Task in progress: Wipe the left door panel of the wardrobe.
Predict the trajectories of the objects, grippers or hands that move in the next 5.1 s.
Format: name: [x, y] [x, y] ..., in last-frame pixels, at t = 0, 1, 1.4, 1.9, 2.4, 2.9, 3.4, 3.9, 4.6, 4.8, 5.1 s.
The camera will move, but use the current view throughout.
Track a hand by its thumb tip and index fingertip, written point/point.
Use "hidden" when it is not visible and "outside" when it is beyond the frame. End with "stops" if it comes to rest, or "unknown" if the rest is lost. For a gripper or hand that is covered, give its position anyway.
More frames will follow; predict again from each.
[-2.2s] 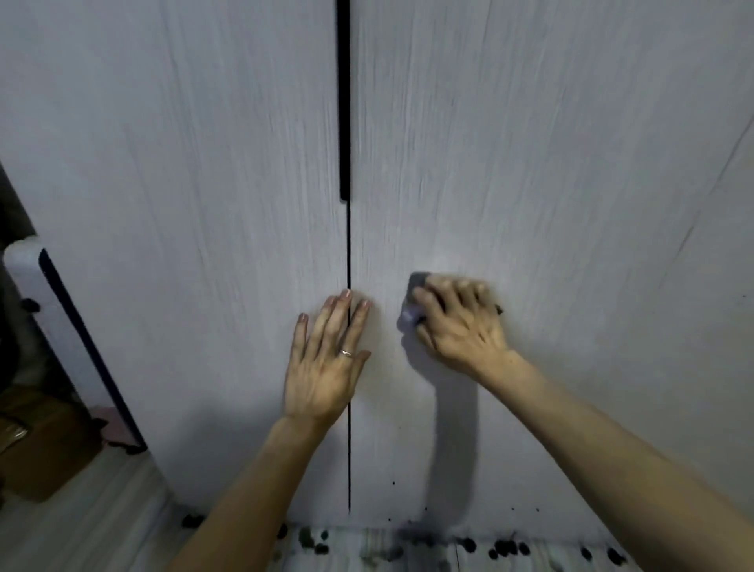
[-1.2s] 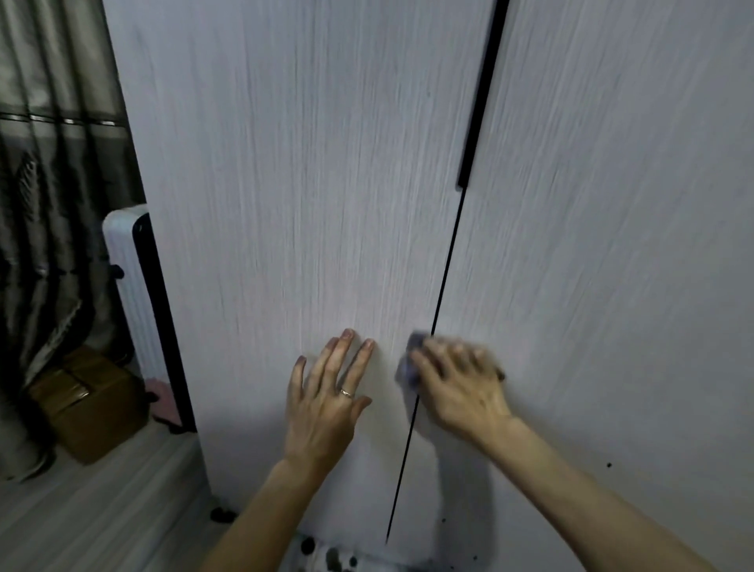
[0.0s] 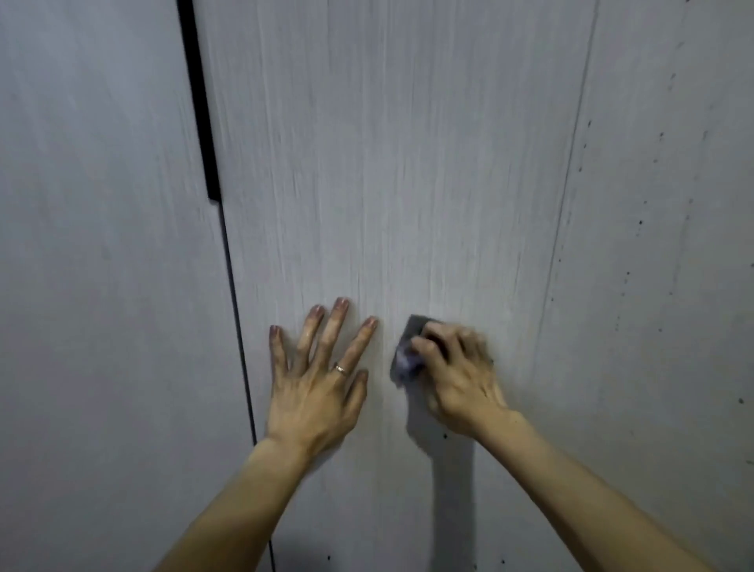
grey-purple cloth: [415, 349] [493, 323] [505, 241] [428, 472] [321, 513] [303, 507] [308, 496] [400, 560] outside outside outside
left hand: [361, 374]/[362, 317] [336, 387]/[362, 312] [343, 392]/[363, 315] [285, 454]/[282, 396] [260, 493]/[239, 432] [236, 502]/[236, 441] [235, 534]/[243, 465] [285, 563]/[282, 494] [281, 566]/[282, 499] [281, 565]/[282, 503] [275, 562]/[281, 504]
right hand: [420, 370]/[414, 336] [492, 328]/[492, 307] [510, 247]/[502, 223] [431, 474]/[424, 462] [321, 533]/[305, 520] [297, 532]/[290, 520] [305, 510]/[303, 496] outside outside outside outside

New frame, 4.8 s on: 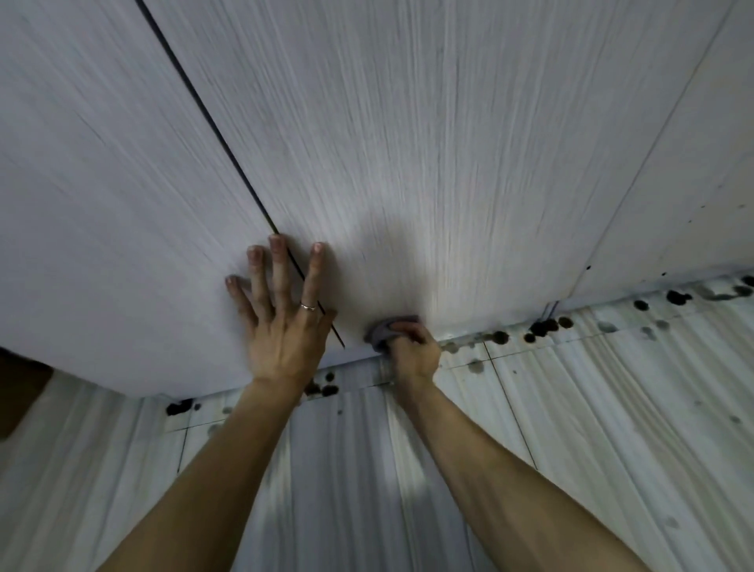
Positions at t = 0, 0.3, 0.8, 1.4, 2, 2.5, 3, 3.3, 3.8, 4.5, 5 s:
grey-purple cloth: [389, 333] [468, 321] [394, 332] [523, 255] [549, 266] [556, 208] outside [645, 87] hidden hidden hidden
left hand: [330, 311]/[308, 244] [323, 310]/[307, 247] [305, 319]/[306, 251] [368, 289]/[408, 220] [390, 297]/[411, 224] [361, 305]/[403, 238] [430, 129]/[462, 4] [456, 100]/outside unknown
right hand: [393, 344]/[391, 327] [454, 330]/[464, 318] [391, 348]/[388, 332] [514, 270]/[514, 254] [537, 271]/[546, 259] [547, 209]/[557, 191] outside [628, 98]/[657, 47] unknown

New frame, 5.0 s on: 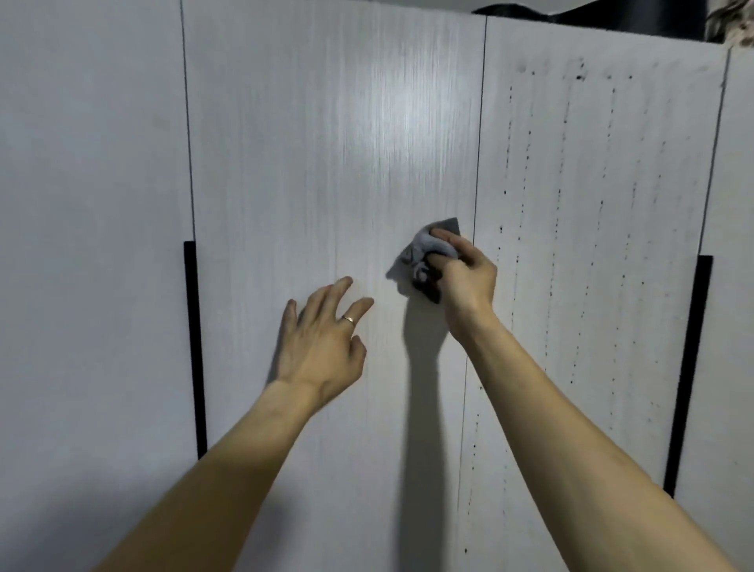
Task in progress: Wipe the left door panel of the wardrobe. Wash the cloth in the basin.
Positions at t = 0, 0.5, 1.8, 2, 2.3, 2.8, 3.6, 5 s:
grey-purple cloth: [429, 257] outside hidden hidden hidden hidden hidden hidden
left hand: [357, 335]/[367, 293] outside/[226, 564] unknown
right hand: [438, 264]/[430, 237] outside/[234, 551] unknown

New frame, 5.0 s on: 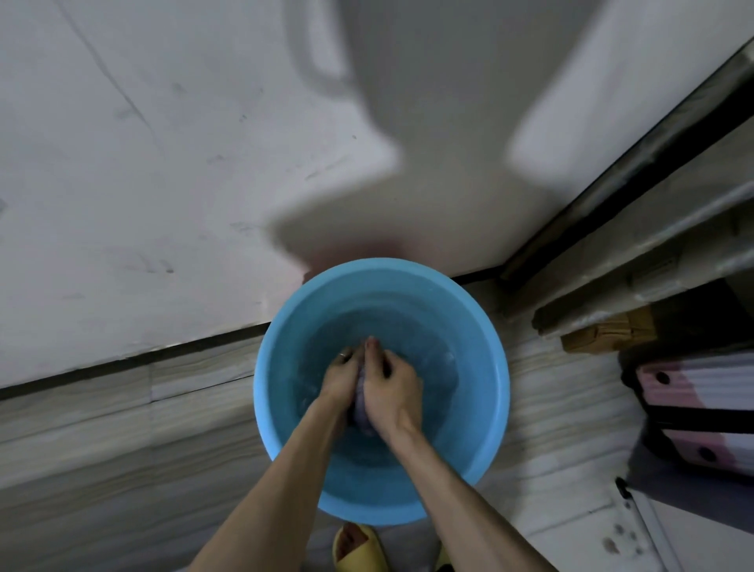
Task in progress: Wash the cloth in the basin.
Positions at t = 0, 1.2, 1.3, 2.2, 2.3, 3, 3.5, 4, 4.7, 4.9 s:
grey-purple cloth: [362, 401] [382, 372] [378, 373] [377, 379] [370, 390] [402, 389] [425, 397] [434, 385] [426, 385] [405, 359]
left hand: [365, 346]/[375, 359] [350, 344]/[354, 356] [354, 350]/[350, 351] [360, 355]/[366, 356] [358, 355]/[368, 361] [369, 348]/[373, 365] [322, 409]/[318, 393] [324, 411]/[318, 395] [385, 380]/[371, 355] [421, 363]/[403, 340]
right hand: [373, 338]/[361, 371] [400, 314]/[422, 313] [388, 335]/[411, 320] [383, 353]/[410, 332] [377, 348]/[383, 362] [382, 345]/[379, 362] [412, 355]/[403, 369] [423, 362]/[418, 407] [435, 336]/[431, 379] [443, 338]/[403, 349]

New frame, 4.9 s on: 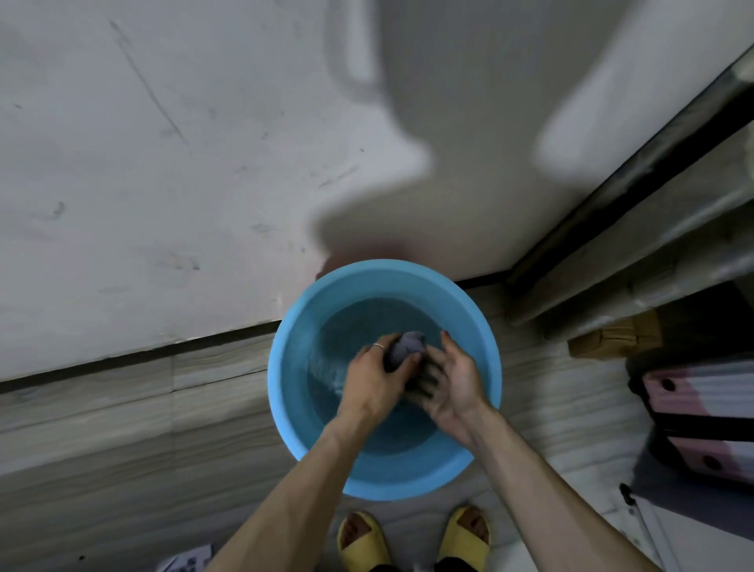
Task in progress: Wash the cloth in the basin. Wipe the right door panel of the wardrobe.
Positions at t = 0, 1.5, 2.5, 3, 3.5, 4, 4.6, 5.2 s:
grey-purple cloth: [405, 351] [397, 354] [418, 360] [438, 374] [439, 377] [421, 386] [435, 369] [711, 551]
left hand: [420, 355]/[405, 335] [401, 338]/[392, 372] [416, 337]/[426, 337] [325, 387]/[328, 361] [335, 376]/[326, 332] [332, 368]/[316, 321] [334, 374]/[315, 322] [623, 461]/[612, 439]
right hand: [440, 333]/[404, 342] [443, 378]/[446, 361] [396, 375]/[410, 316] [436, 384]/[429, 363] [424, 366]/[419, 368] [417, 370]/[417, 410] [443, 397]/[432, 367] [706, 503]/[678, 514]

